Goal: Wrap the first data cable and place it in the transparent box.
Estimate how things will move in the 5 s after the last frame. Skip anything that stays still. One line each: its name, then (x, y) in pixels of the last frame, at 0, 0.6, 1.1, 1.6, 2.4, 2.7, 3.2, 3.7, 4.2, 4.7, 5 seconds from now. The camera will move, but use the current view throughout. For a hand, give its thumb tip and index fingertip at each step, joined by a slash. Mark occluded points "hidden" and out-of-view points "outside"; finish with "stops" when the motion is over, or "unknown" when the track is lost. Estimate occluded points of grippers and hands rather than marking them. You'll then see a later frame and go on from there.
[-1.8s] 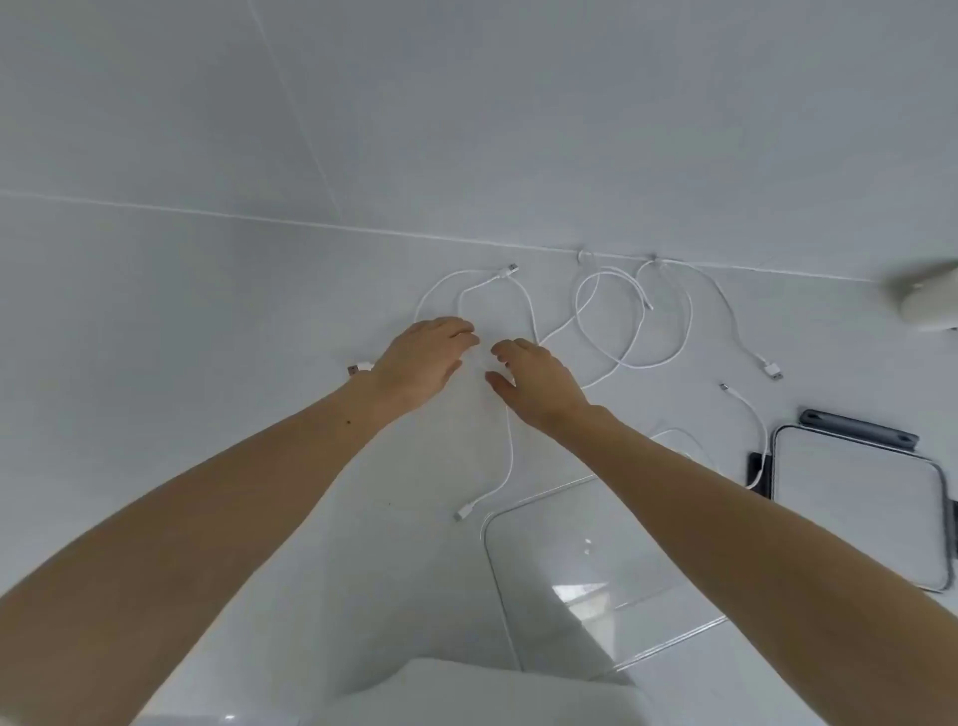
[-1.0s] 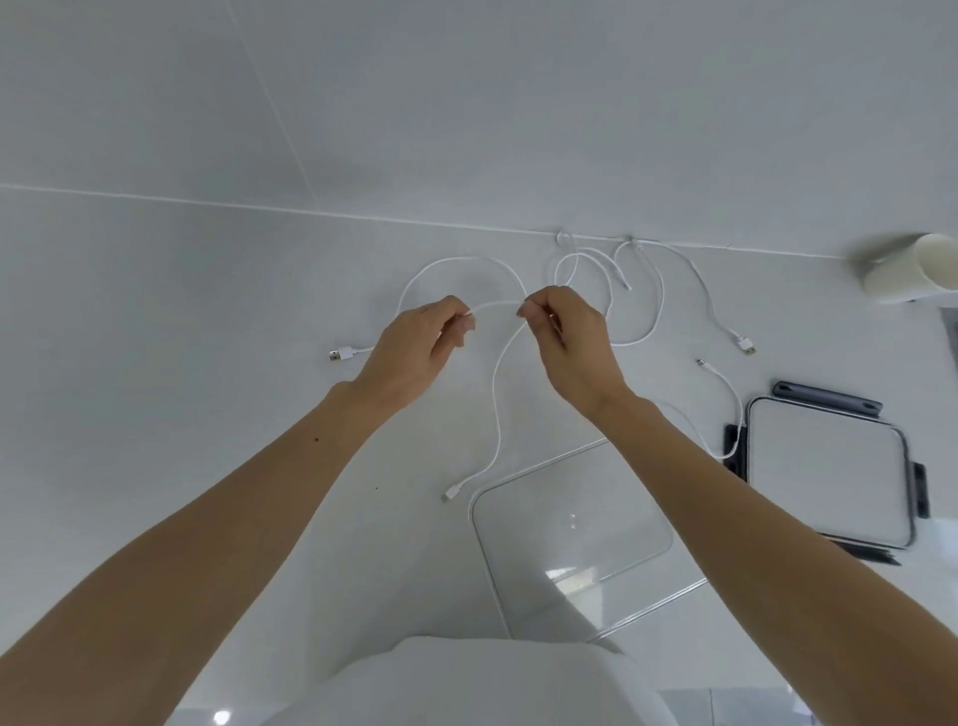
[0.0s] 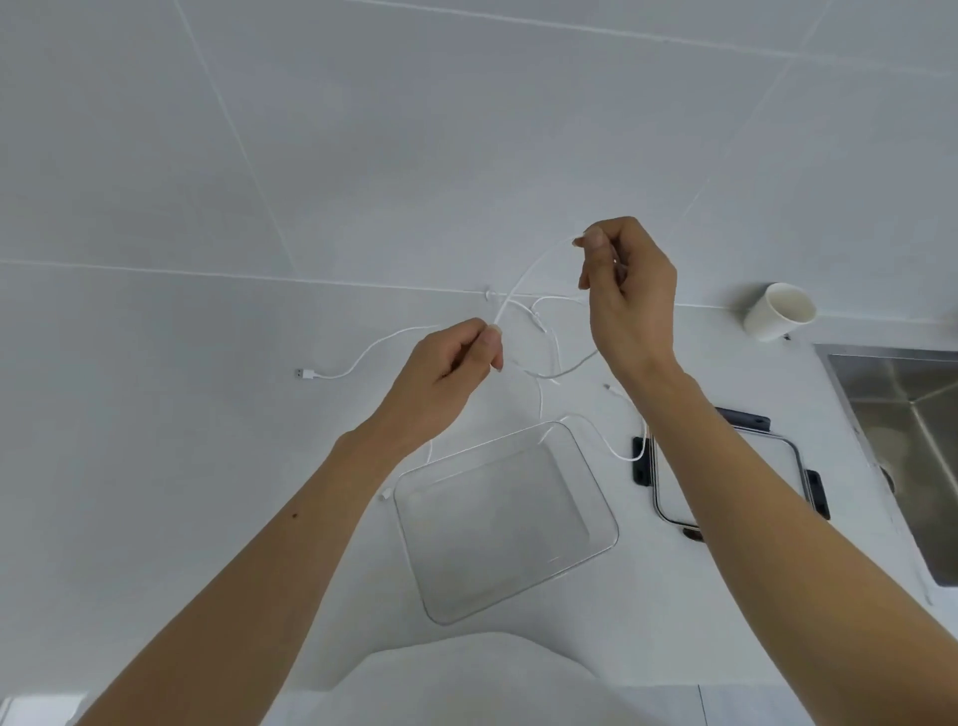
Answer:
white USB data cable: (524, 274) (590, 312) (505, 340) (471, 351) (513, 264) (515, 228) (464, 279) (461, 286) (523, 245) (516, 252) (489, 236)
white USB data cable: (392, 334) (392, 334) (392, 334) (392, 334) (392, 334) (392, 334) (392, 334) (392, 334) (392, 334) (528, 388) (540, 398)
left hand: (488, 330)/(492, 372) (575, 296)/(618, 320) (452, 236)/(518, 243) (369, 223)/(404, 198) (489, 267)/(540, 312) (505, 258)/(579, 306) (436, 206)/(507, 197) (425, 189)/(438, 162) (506, 231)/(518, 267) (509, 238)/(526, 305) (463, 210)/(480, 271)
right hand: (600, 237)/(581, 254) (606, 286)/(596, 310) (515, 360)/(514, 377) (506, 401)/(512, 410) (543, 204)/(559, 235) (529, 177)/(546, 214) (526, 257)/(524, 299) (506, 337)/(542, 371) (558, 222)/(573, 240) (542, 203)/(560, 236) (583, 221)/(599, 266)

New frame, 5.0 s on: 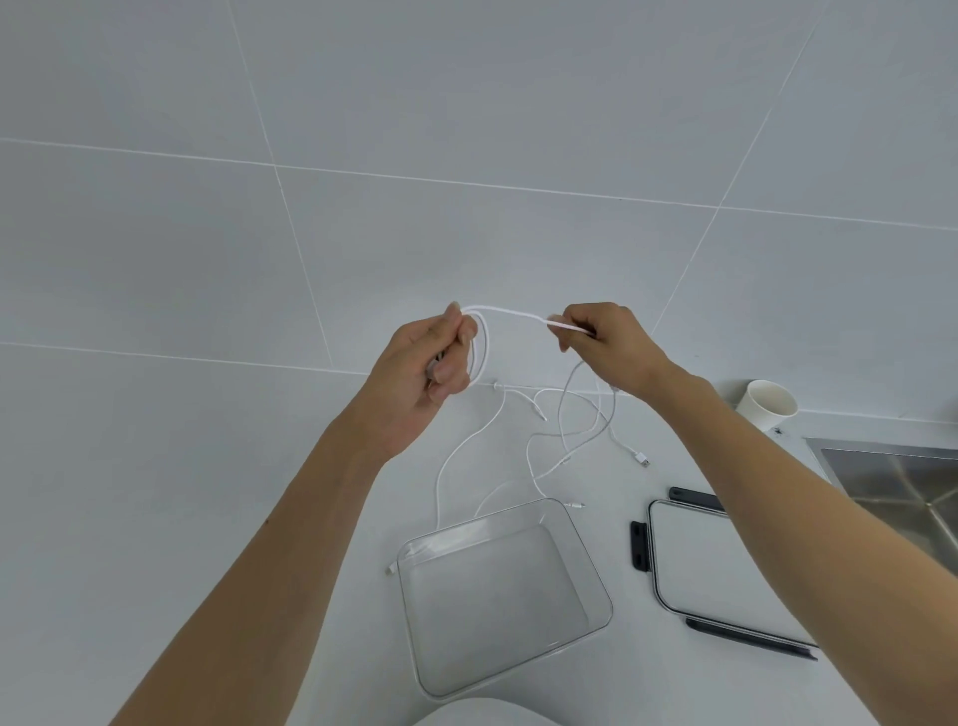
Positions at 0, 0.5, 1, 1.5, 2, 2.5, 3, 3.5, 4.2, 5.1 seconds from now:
white USB data cable: (482, 329) (476, 328) (471, 305) (498, 334) (487, 343) (537, 354) (482, 308) (457, 294) (505, 350) (489, 330)
white USB data cable: (536, 476) (566, 493) (558, 483) (548, 477) (527, 472) (571, 493) (543, 519) stops
left hand: (456, 307)/(466, 347) (457, 284)/(496, 282) (500, 324)/(473, 268) (510, 349)/(501, 340) (509, 343)/(513, 352) (528, 319)/(538, 352) (471, 270)/(500, 260) (473, 288)/(487, 289) (501, 302)/(539, 365) (486, 275)/(529, 277)
right hand: (553, 319)/(568, 353) (537, 358)/(548, 384) (517, 381)/(523, 391) (540, 354)/(546, 359) (551, 335)/(562, 333) (580, 323)/(573, 321) (521, 356)/(540, 364) (514, 352)/(526, 365) (529, 296)/(532, 301) (527, 300)/(526, 330)

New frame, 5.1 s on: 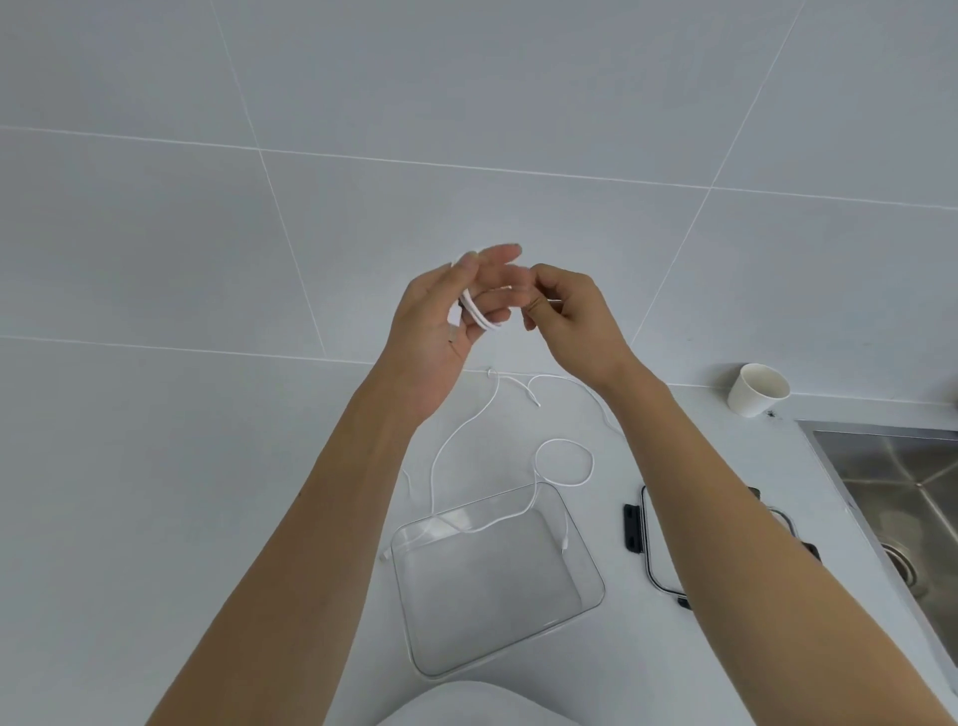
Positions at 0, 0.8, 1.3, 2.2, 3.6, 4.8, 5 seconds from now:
white USB data cable: (476, 311) (444, 236) (449, 284) (492, 339) (492, 302) (524, 299) (507, 304)
left hand: (471, 255)/(515, 256) (466, 228)/(483, 250) (452, 238)/(479, 255) (486, 268)/(521, 370) (450, 269)/(477, 317) (494, 275)/(495, 318) (478, 277)/(483, 314)
right hand: (515, 281)/(513, 311) (519, 268)/(528, 305) (517, 278)/(514, 313) (512, 291)/(521, 330) (517, 296)/(506, 316) (545, 285)/(537, 299) (535, 287)/(529, 300)

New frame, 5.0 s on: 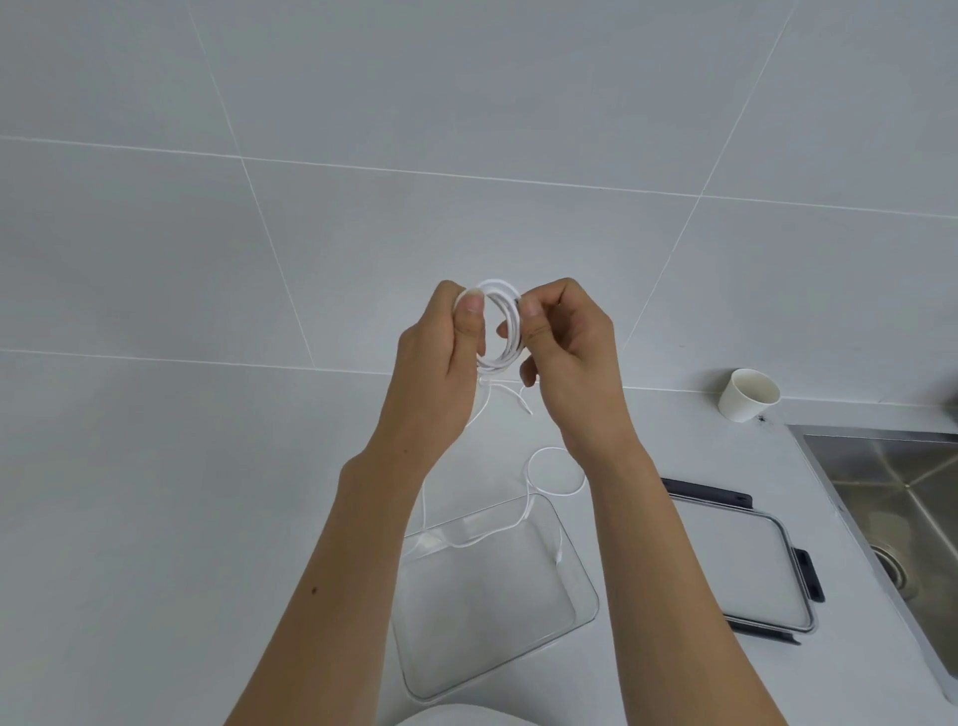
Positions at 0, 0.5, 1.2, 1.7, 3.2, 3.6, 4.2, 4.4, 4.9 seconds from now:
white USB data cable: (495, 322) (497, 336) (518, 343) (508, 335) (494, 322) (489, 324) (510, 393) (517, 423) (490, 541)
left hand: (465, 296)/(472, 332) (462, 298)/(476, 334) (491, 301)/(504, 340) (478, 307)/(475, 348) (468, 307)/(483, 317) (465, 311)/(473, 320) (487, 379)/(493, 388) (489, 412)/(492, 413) (462, 537)/(460, 527)
right hand: (525, 304)/(518, 318) (525, 313)/(520, 331) (536, 323)/(533, 326) (487, 347)/(486, 304) (563, 291)/(555, 294) (552, 295)/(564, 274) (537, 386)/(545, 362) (538, 415)/(546, 395) (505, 523)/(511, 503)

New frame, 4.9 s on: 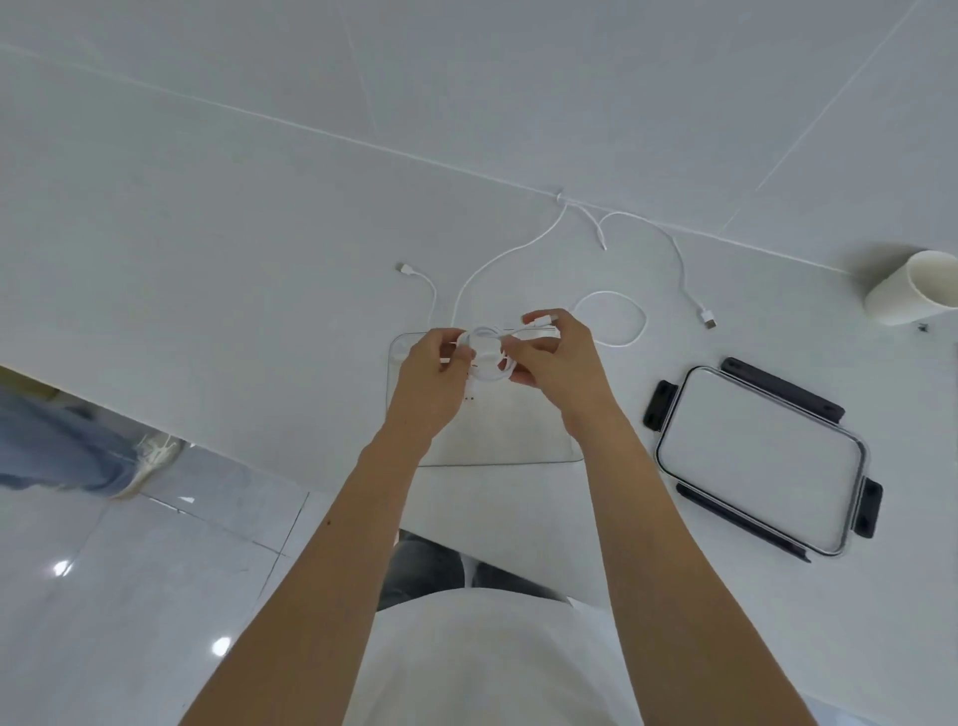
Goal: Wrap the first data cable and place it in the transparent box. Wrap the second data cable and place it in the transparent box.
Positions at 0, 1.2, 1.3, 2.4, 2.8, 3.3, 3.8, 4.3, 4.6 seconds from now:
white USB data cable: (485, 353) (446, 383) (444, 382) (427, 359) (429, 365) (431, 373) stops
white USB data cable: (599, 295) (599, 295) (599, 295) (599, 295) (599, 295) (486, 295) (606, 127) (661, 13) outside
left hand: (461, 343)/(465, 335) (433, 394)/(430, 374) (431, 396)/(427, 374) (427, 379)/(425, 349) (443, 352)/(454, 327) (468, 294)/(468, 299) (520, 189)/(524, 220) (616, 21)/(611, 90) outside/(618, 10)
right hand: (508, 342)/(525, 326) (470, 387)/(479, 387) (464, 385)/(469, 385) (472, 368)/(484, 360) (483, 357)/(487, 334) (512, 291)/(511, 300) (685, 108)/(659, 97) outside/(688, 28) outside

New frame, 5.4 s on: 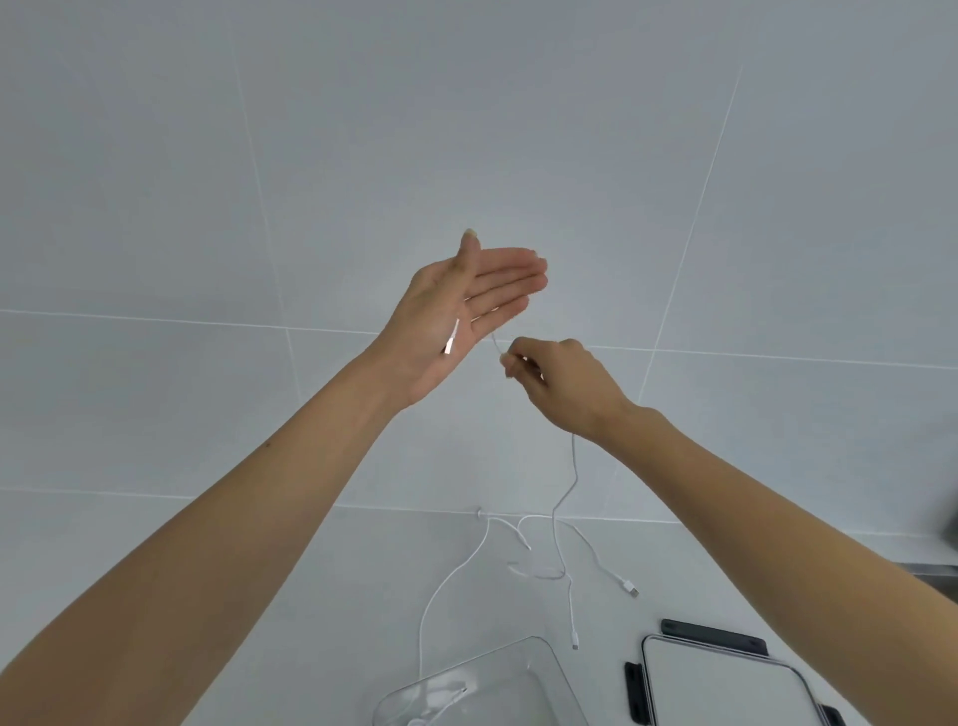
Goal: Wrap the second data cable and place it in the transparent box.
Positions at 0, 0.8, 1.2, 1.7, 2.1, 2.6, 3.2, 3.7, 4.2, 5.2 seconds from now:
white USB data cable: (498, 347) (521, 294) (525, 320) (502, 322) (478, 280) (488, 312) (509, 310) (486, 299) (459, 266) (498, 326)
left hand: (474, 236)/(533, 263) (495, 236)/(533, 268) (522, 240)/(558, 318) (506, 257)/(563, 248) (465, 212)/(525, 205) (472, 210)/(505, 216) (519, 227)/(563, 340) (495, 210)/(562, 262) (420, 188)/(477, 210) (526, 250)/(540, 339)
right hand: (509, 353)/(514, 377) (542, 263)/(549, 287) (526, 236)/(544, 257) (508, 287)/(497, 323) (482, 336)/(481, 353) (511, 339)/(521, 356) (531, 227)/(541, 248) (514, 279)/(503, 316) (484, 330)/(487, 354) (531, 217)/(542, 246)

